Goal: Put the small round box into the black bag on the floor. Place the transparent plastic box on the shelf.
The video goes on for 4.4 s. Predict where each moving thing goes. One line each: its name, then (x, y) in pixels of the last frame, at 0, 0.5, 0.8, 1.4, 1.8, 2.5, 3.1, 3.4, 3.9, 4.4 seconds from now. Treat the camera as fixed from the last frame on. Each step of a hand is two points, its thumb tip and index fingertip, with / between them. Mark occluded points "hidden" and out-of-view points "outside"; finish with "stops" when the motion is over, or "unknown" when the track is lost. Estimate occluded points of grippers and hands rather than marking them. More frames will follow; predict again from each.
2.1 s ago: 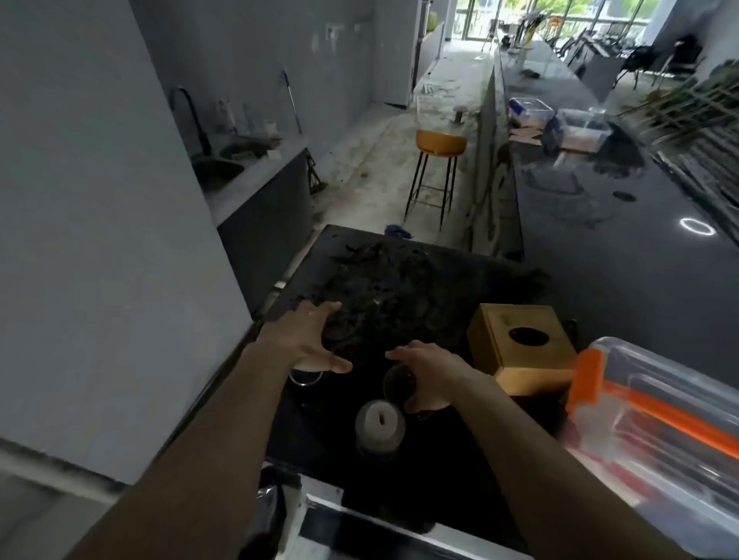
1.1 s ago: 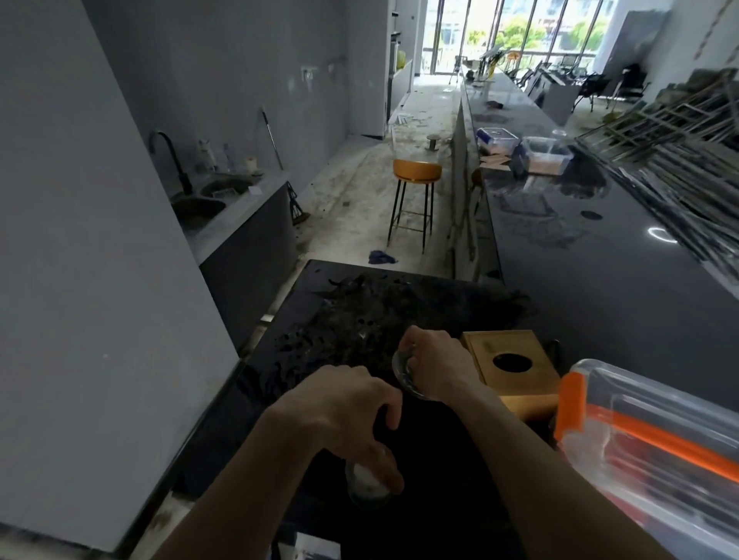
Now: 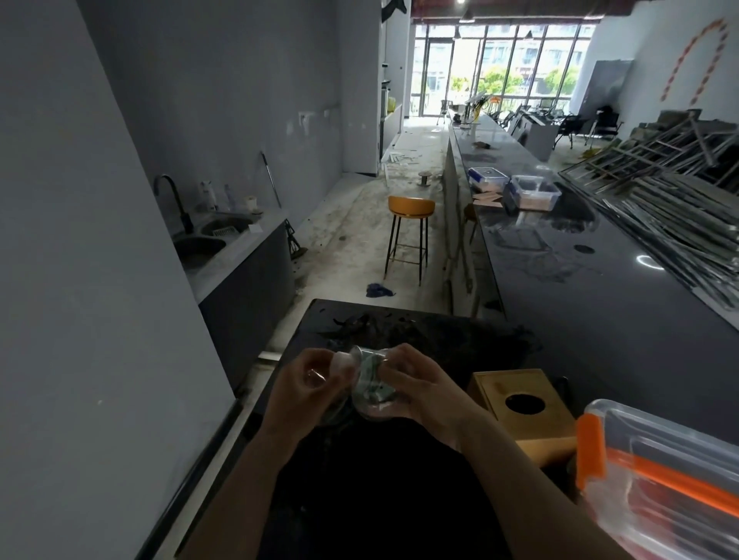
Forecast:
small round clear plastic box: (376, 390) (360, 393) (349, 403) (225, 539) outside outside outside outside outside hidden
small green bottle with white cap: (357, 369) (337, 386) (320, 399) outside outside outside hidden hidden hidden hidden
small clear round lid: (320, 381) (305, 405) (257, 462) outside outside outside hidden hidden hidden hidden
left hand: (356, 366)/(345, 364) (332, 373)/(329, 369) (326, 409)/(318, 384) outside outside outside outside outside outside outside/(108, 526)
right hand: (377, 372)/(378, 374) (351, 377)/(356, 365) (336, 398)/(345, 380) outside/(207, 541) outside outside outside outside outside outside/(147, 549)

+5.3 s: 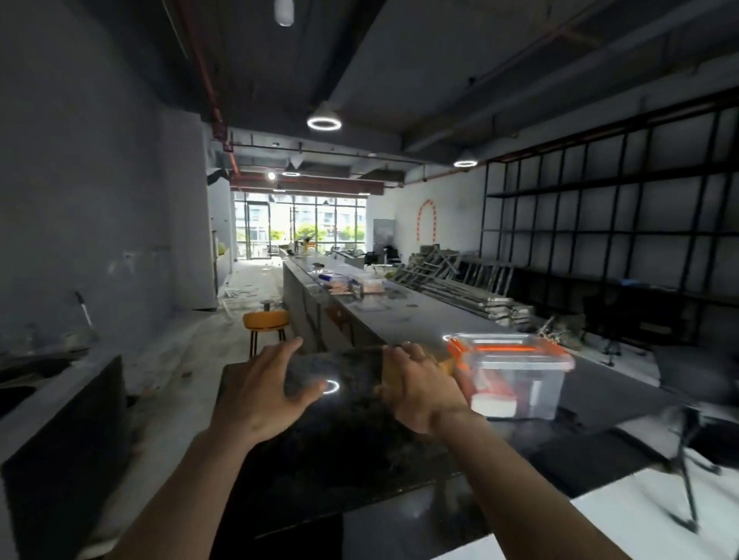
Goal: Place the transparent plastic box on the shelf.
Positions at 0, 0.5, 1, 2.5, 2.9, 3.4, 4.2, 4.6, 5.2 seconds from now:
transparent plastic box with orange handle: (508, 375) (508, 375) (570, 354) hidden hidden hidden hidden hidden hidden
left hand: (327, 379)/(301, 335) (471, 350)/(447, 348) (487, 344)/(474, 349) unknown
right hand: (379, 387)/(385, 347) (580, 351)/(588, 353) (555, 342)/(548, 350) unknown

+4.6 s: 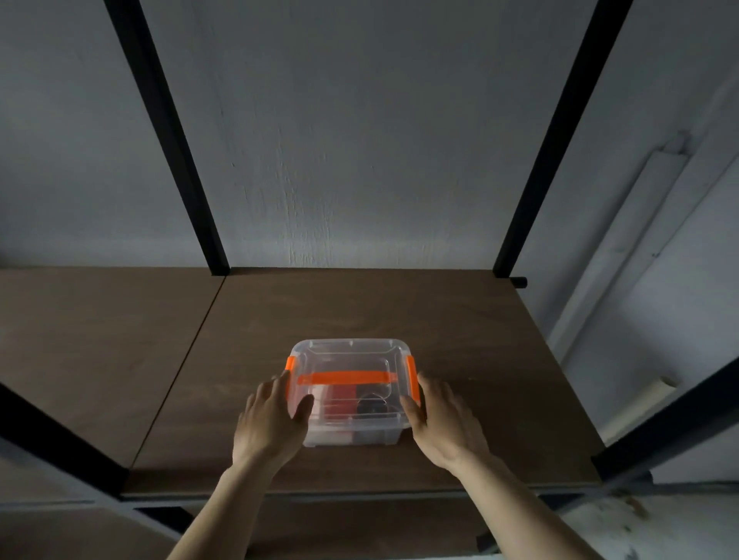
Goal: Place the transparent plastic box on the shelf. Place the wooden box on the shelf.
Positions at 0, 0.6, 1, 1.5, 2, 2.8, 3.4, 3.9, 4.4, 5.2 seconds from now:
left hand: (310, 395)/(290, 367) (515, 489)/(479, 390) outside unknown
right hand: (403, 393)/(417, 373) (571, 483)/(584, 418) unknown

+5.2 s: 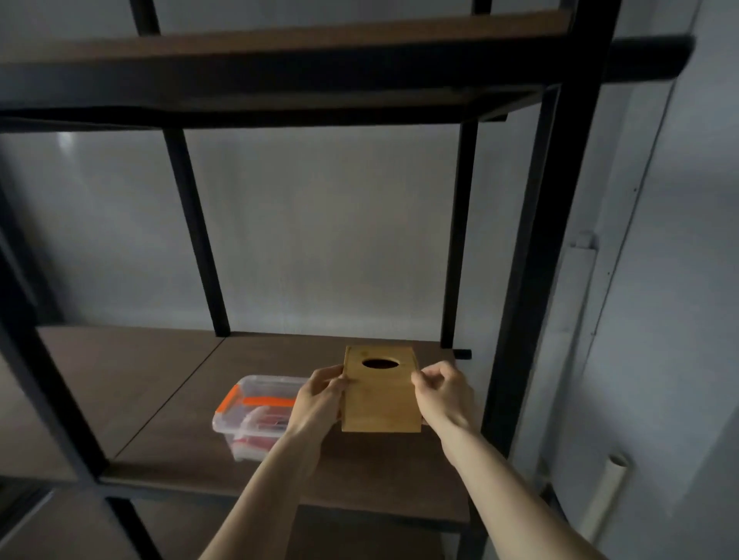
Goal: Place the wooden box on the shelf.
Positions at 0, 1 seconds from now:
wooden tissue box: (381, 388) (378, 432)
left hand: (342, 377)/(347, 371) (357, 436)/(359, 437)
right hand: (414, 369)/(419, 373) (401, 429)/(402, 429)

